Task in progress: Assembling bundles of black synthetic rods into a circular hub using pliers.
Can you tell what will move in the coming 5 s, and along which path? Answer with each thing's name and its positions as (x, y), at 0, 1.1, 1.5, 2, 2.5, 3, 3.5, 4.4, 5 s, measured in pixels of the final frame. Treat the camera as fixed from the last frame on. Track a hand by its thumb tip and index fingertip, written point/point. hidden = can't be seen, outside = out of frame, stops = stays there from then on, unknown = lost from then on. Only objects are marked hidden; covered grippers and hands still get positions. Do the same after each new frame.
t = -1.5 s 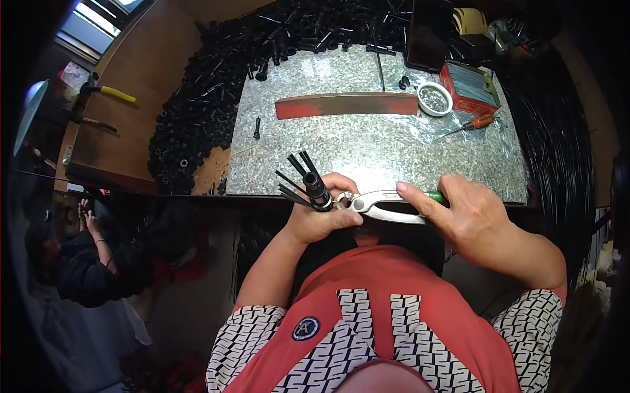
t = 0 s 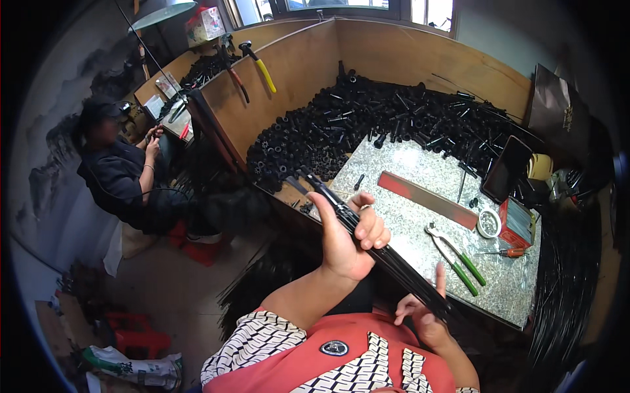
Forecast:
bundle of black rods with runner: (376, 248) (428, 269) (426, 264) (452, 274) (442, 265) (435, 254) (449, 247) (432, 245) (440, 244)
left hand: (304, 195)/(368, 200) (457, 244)/(450, 182) (453, 234)/(458, 212) (468, 258)/(473, 249) (465, 245)/(468, 235) (449, 218)/(458, 204) (327, 179)/(325, 174) (421, 192)/(428, 175) (429, 198)/(435, 173)
right hand: (425, 319)/(435, 267) (384, 305)/(395, 306) (387, 308)/(400, 299) (456, 270)/(462, 257) (449, 260)/(452, 259) (448, 242)/(447, 233) (463, 229)/(464, 216) (438, 223)/(439, 215) (438, 223)/(440, 216)

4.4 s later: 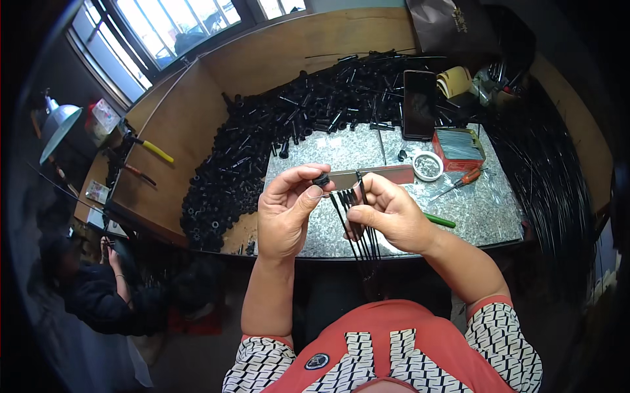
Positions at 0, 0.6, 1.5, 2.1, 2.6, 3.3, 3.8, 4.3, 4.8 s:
bundle of black rods with runner: (360, 232) (367, 228) (375, 231) (373, 236) (371, 241) (369, 231) (347, 231) (348, 245) (353, 244)
black circular hub: (321, 181) (327, 177) (344, 181) (351, 186) (348, 187) (339, 171) (317, 190) (321, 205) (326, 216)
left hand: (318, 191)/(316, 171) (329, 193)/(322, 165) (346, 197)/(342, 171) (342, 196)/(346, 180) (342, 202)/(348, 170) (337, 182)/(336, 162) (325, 201)/(325, 180) (340, 210)/(335, 197) (341, 213)/(333, 207)
right hand: (353, 209)/(353, 200) (355, 209)/(354, 199) (361, 206)/(361, 198) (359, 208)/(358, 206) (360, 209)/(355, 213) (348, 202)/(359, 205) (336, 230)/(345, 225) (336, 237)/(351, 235) (346, 245)/(354, 235)

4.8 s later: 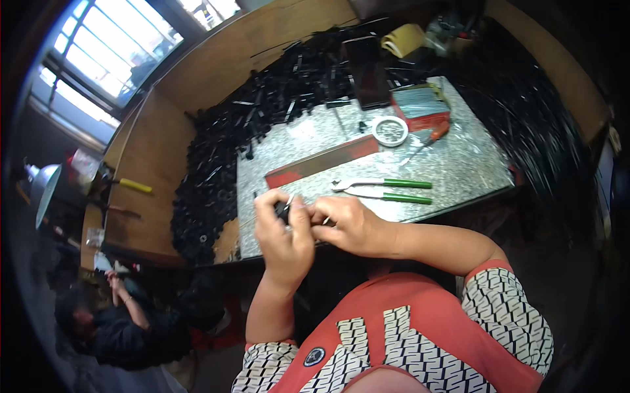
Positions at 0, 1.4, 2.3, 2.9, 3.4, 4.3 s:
green-handled pliers: (382, 191) (354, 193) (365, 217) (371, 244) (378, 246) (369, 236)
bundle of black rods with runner: (317, 230) (302, 239) (323, 239) (322, 245) (328, 247) (321, 249)
black circular hub: (282, 209) (295, 233) (319, 237) (317, 243) (325, 245) (319, 246)
left hand: (296, 202)/(287, 198) (312, 221)/(304, 227) (357, 231)/(331, 223) (352, 257)/(339, 234) (362, 263)/(346, 241) (351, 257)/(333, 227)
right hand: (313, 232)/(318, 221) (382, 209)/(397, 193) (401, 200)/(411, 193) (406, 257)/(396, 226) (420, 267)/(405, 246) (397, 246)/(400, 230)

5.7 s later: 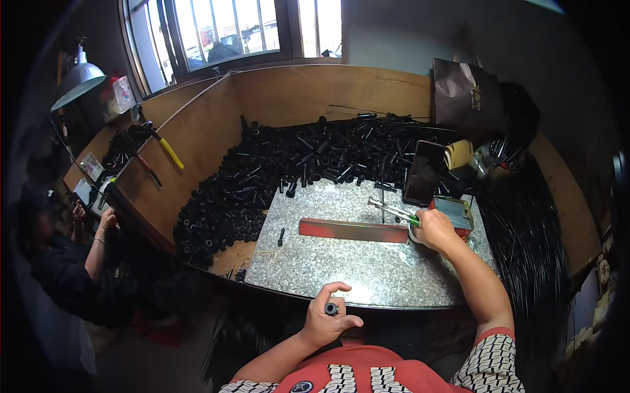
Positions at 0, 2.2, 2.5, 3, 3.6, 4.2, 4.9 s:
green-handled pliers: (399, 212) (341, 288) (349, 285) (375, 283) (350, 265) (368, 314) (375, 310)
bundle of black rods with runner: (332, 311) (329, 306) (328, 307) (329, 307) (322, 305) (312, 303) (321, 304)
black circular hub: (331, 309) (326, 303) (325, 304) (328, 304) (320, 302) (310, 301) (320, 301)
left hand: (364, 321)/(348, 290) (346, 316)/(329, 270) (343, 319)/(328, 270) (347, 322)/(332, 271) (342, 321)/(324, 270) (348, 319)/(325, 273) (361, 316)/(334, 273)
right hand: (419, 228)/(422, 225) (340, 302)/(340, 296) (338, 302)/(338, 296) (343, 306)/(338, 296) (340, 311)/(341, 296) (397, 320)/(376, 294) (407, 309)/(384, 288)

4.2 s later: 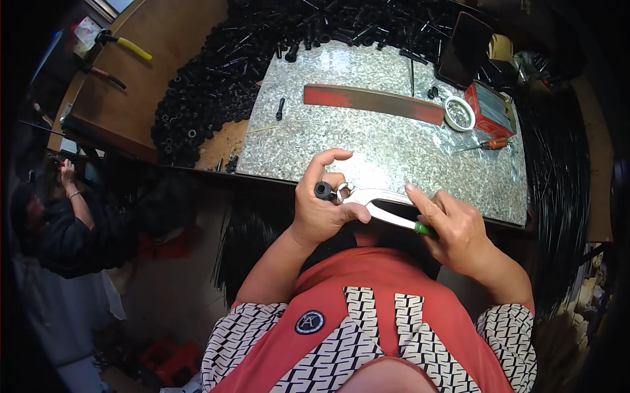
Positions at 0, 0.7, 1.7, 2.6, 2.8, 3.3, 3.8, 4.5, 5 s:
green-handled pliers: (388, 207) (398, 205) (403, 216) (419, 148) (426, 148) (435, 157) stops
bundle of black rods with runner: (326, 195) (338, 195) (342, 197) (162, 280) (226, 242) hidden hidden hidden hidden
black circular hub: (323, 191) (336, 191) (340, 193) (239, 212) (215, 217) hidden hidden hidden hidden
left hand: (375, 219)/(343, 152) (392, 216)/(356, 153) (389, 219)/(361, 152) unknown
right hand: (430, 225)/(412, 187) (443, 212)/(425, 181) (447, 232)/(428, 199) (440, 174)/(440, 137) (454, 179)/(454, 147) (532, 198)/(540, 196) (537, 203)/(542, 205) (556, 197)/(558, 194) (575, 185)/(576, 187)

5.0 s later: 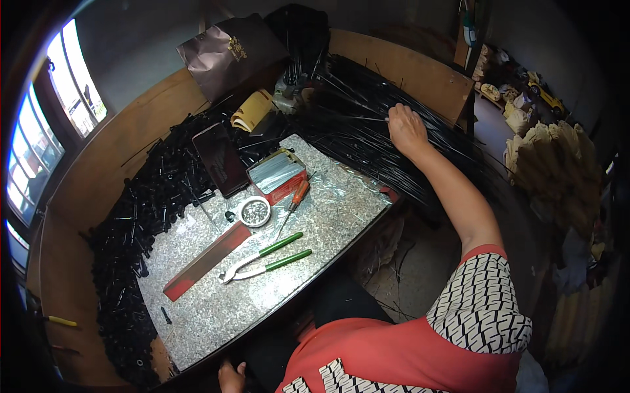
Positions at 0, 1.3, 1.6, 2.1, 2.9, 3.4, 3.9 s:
bundle of loose black hinged rods: (392, 118) (378, 61) (361, 57) (274, 60) (159, 216) (163, 231) (164, 239)
left hand: (245, 364)/(226, 355) (246, 360)/(228, 350) (248, 362)/(227, 350) (241, 349)/(221, 332) (161, 270)/(137, 237) (117, 326)/(137, 244) (147, 314)/(114, 263)
right hand: (392, 120)/(394, 119) (387, 80)/(390, 86) (386, 71)/(378, 52) (310, 81)/(318, 70) (198, 211)/(223, 202) (200, 196)/(225, 207) (206, 246)/(213, 213)

